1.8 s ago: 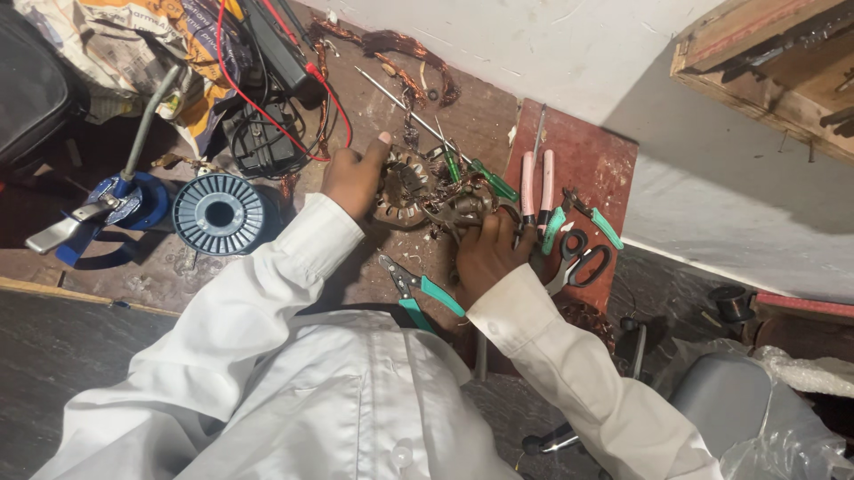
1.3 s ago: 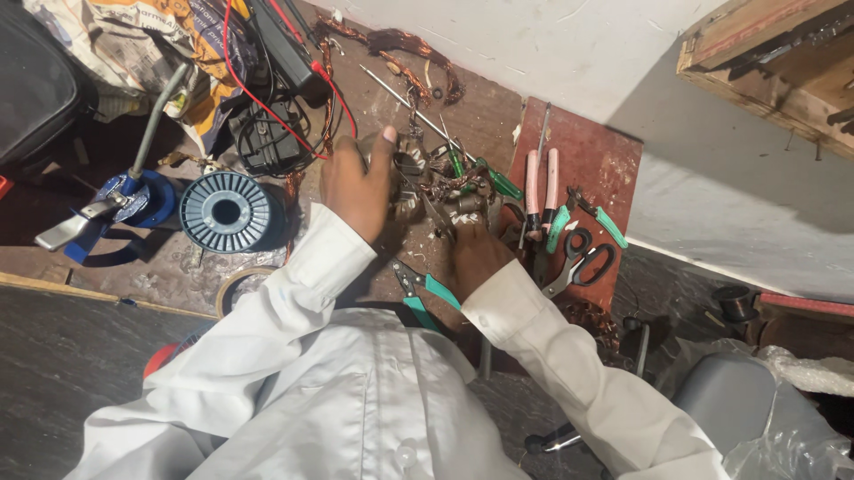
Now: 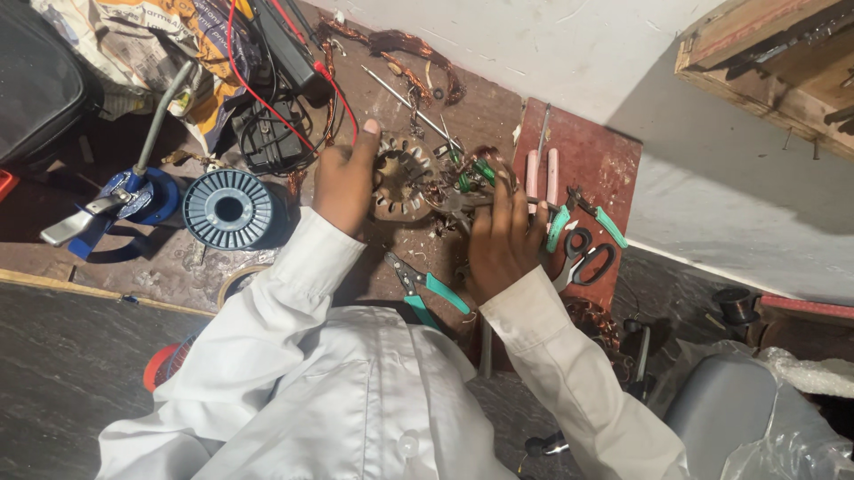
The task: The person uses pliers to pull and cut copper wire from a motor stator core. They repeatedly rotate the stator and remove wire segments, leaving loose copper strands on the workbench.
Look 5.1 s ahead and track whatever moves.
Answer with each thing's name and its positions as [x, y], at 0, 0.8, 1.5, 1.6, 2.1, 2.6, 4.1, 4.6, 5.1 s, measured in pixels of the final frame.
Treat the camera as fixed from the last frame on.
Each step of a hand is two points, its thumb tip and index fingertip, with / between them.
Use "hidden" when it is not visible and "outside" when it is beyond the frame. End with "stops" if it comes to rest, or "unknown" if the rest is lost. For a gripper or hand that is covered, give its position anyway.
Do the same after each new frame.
ring-shaped motor stator core: [399, 181] [404, 191] [374, 199] [370, 200] [369, 216] [371, 224] [368, 226] [380, 230] [364, 234]
bare metal cutting pliers: [459, 213] [457, 211] [476, 230] [476, 231] [446, 245] hidden hidden hidden [421, 247]
left hand: [373, 128]/[372, 170] [373, 141]/[367, 190] [335, 156]/[350, 194] [331, 157]/[343, 196] [332, 172]/[344, 204] [336, 181]/[346, 211] [328, 191]/[346, 203] [359, 239]/[365, 208] [348, 239]/[348, 205]
right hand: [480, 246]/[487, 202] [493, 229]/[489, 227] [477, 265]/[471, 249] [475, 266]/[466, 250] [441, 266]/[439, 260] [427, 221]/[411, 227] [405, 215]/[393, 217] [417, 215]/[401, 220] [395, 235]/[391, 219]

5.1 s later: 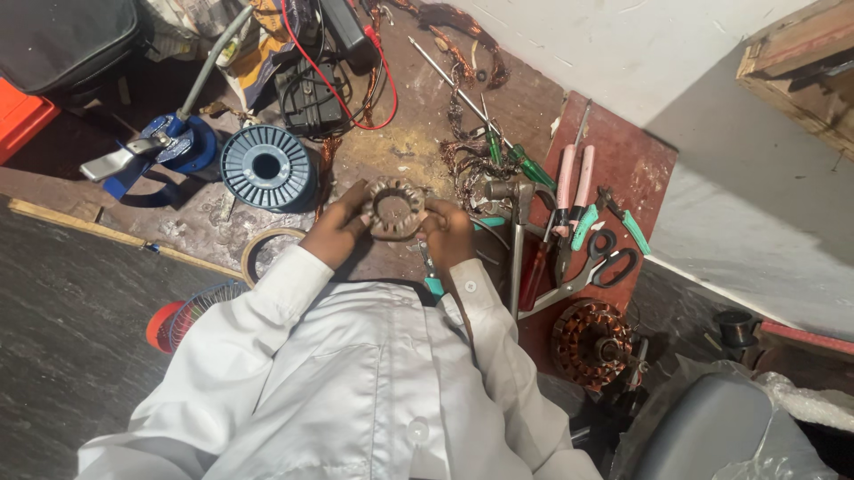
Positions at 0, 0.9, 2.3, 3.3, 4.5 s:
steel-handled claw hammer: [519, 237] [519, 237] [514, 218] [440, 221] [459, 243]
left hand: [379, 214]/[383, 180] [375, 222]/[355, 214] [389, 244]/[368, 171] [388, 250]/[365, 174] [406, 216]/[393, 181]
right hand: [426, 215]/[422, 199] [389, 235]/[425, 203] [492, 230]/[524, 235] [443, 241]/[454, 252] [458, 256]/[456, 274]

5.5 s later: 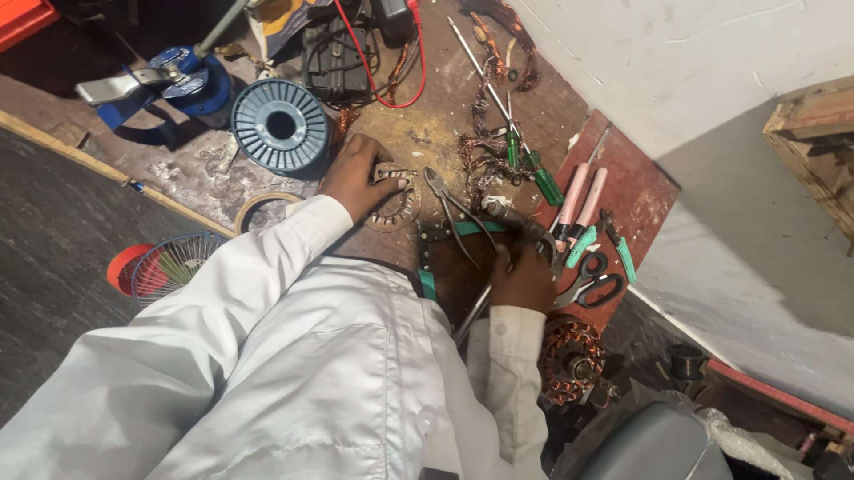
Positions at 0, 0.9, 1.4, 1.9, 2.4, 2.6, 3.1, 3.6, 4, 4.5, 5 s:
ring-shaped motor stator core: [391, 196] [381, 204] [387, 193] [392, 196] [396, 193] [399, 194] [398, 194] [398, 195] [401, 196] [407, 196] [408, 197]
bare metal cutting pliers: [452, 209] [422, 240] [408, 265] [424, 254] [438, 213] [437, 225] [439, 255] [441, 236] [445, 210] [436, 222] [436, 225]
left hand: [403, 182]/[384, 159] [389, 184]/[382, 163] [384, 173]/[361, 159] [386, 176]/[367, 162] [391, 174]/[371, 163] [392, 172]/[374, 159] [393, 175]/[375, 161] [395, 172]/[381, 155] [398, 175]/[381, 163] [402, 180]/[386, 162] [378, 168]/[386, 152]
right hand: [494, 244]/[514, 247] [452, 294]/[434, 263] [445, 293]/[450, 261] [439, 241]/[478, 215] [440, 248]/[468, 228] [436, 258]/[466, 230] [436, 275]/[459, 256] [454, 256]/[480, 228] [443, 254]/[467, 226] [430, 257]/[467, 226] [426, 265]/[453, 246]

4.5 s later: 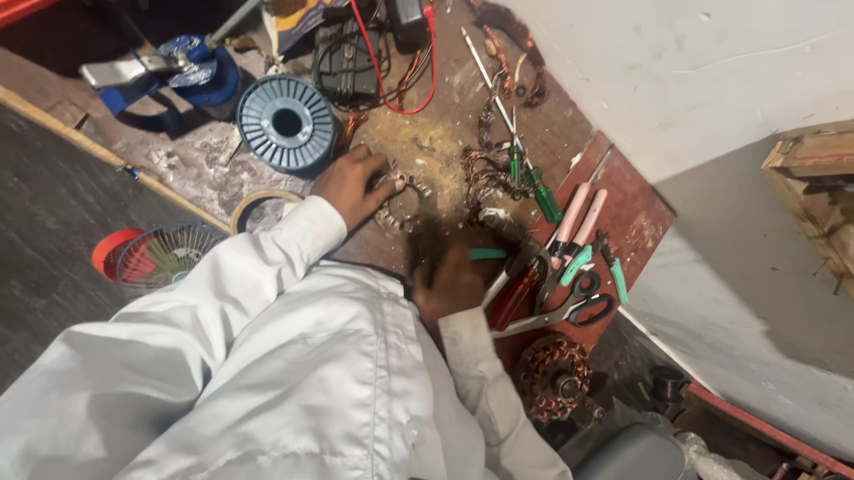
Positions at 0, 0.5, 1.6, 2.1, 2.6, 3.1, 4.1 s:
bare metal cutting pliers: [430, 237] [426, 233] [436, 242] [466, 231] [411, 242] [439, 206] [458, 224]
left hand: [398, 188]/[383, 169] [375, 174]/[385, 159] [386, 246]/[399, 166] [382, 243]/[392, 169] [381, 242]/[397, 170] [380, 243]/[404, 169] [394, 241]/[387, 168]
right hand: [421, 266]/[459, 238] [416, 275]/[444, 257] [421, 277]/[445, 263] [448, 257]/[487, 228] [410, 274]/[433, 234] [420, 234]/[446, 208] [453, 260]/[466, 233]

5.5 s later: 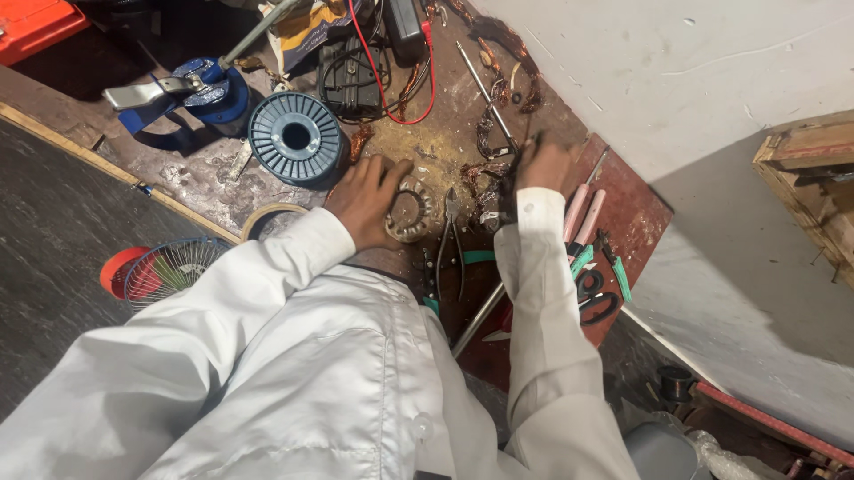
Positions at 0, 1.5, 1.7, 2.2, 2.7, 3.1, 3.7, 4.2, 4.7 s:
short green-handled screwdriver: [520, 155] [417, 277] [417, 277] [408, 267] [407, 267] [412, 257] [406, 256] [413, 253] [424, 243]
left hand: [393, 250]/[407, 162] [392, 247]/[402, 177] [391, 248]/[401, 178] [392, 252]/[393, 182] stops
right hand: [533, 136]/[537, 132] [413, 281]/[417, 269] [415, 282]/[420, 270] [405, 277]/[413, 259] [408, 273]/[407, 264] [412, 268]/[414, 256] [401, 271]/[401, 266] [414, 289]/[413, 253] [427, 249]/[421, 242]

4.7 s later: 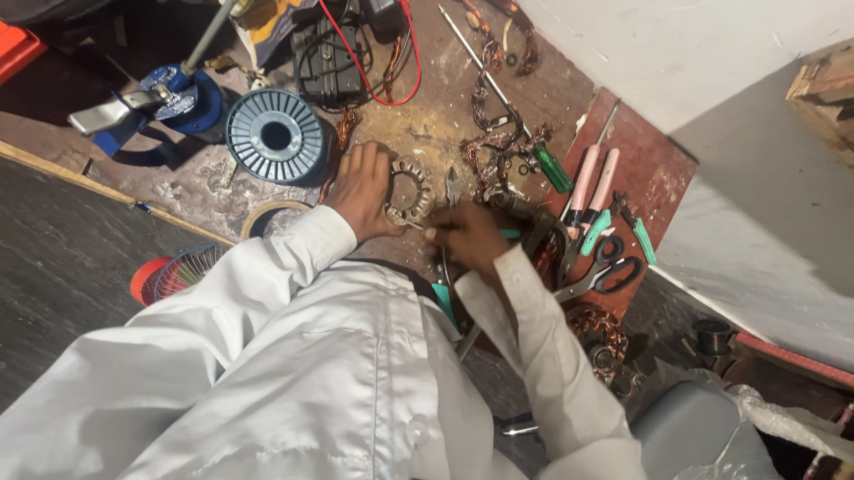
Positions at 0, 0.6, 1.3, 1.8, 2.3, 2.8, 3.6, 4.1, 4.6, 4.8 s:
short green-handled screwdriver: [424, 229] [411, 253] [417, 245] [406, 243] [409, 226] [414, 222] [404, 219] [408, 236] [410, 228] [414, 223]
left hand: [399, 229]/[385, 162] [400, 234]/[386, 163] [400, 232]/[383, 165] [403, 229]/[381, 163] [405, 222]/[380, 157] [407, 224]/[382, 154] [406, 220]/[394, 133] stops
right hand: [429, 234]/[423, 227] [407, 245]/[398, 246] [421, 257]/[412, 251] [397, 244]/[393, 239] [410, 234]/[395, 239] [417, 232]/[412, 242] [403, 255]/[410, 225] [403, 246]/[404, 239] [409, 242]/[410, 234] [421, 244]/[417, 234]

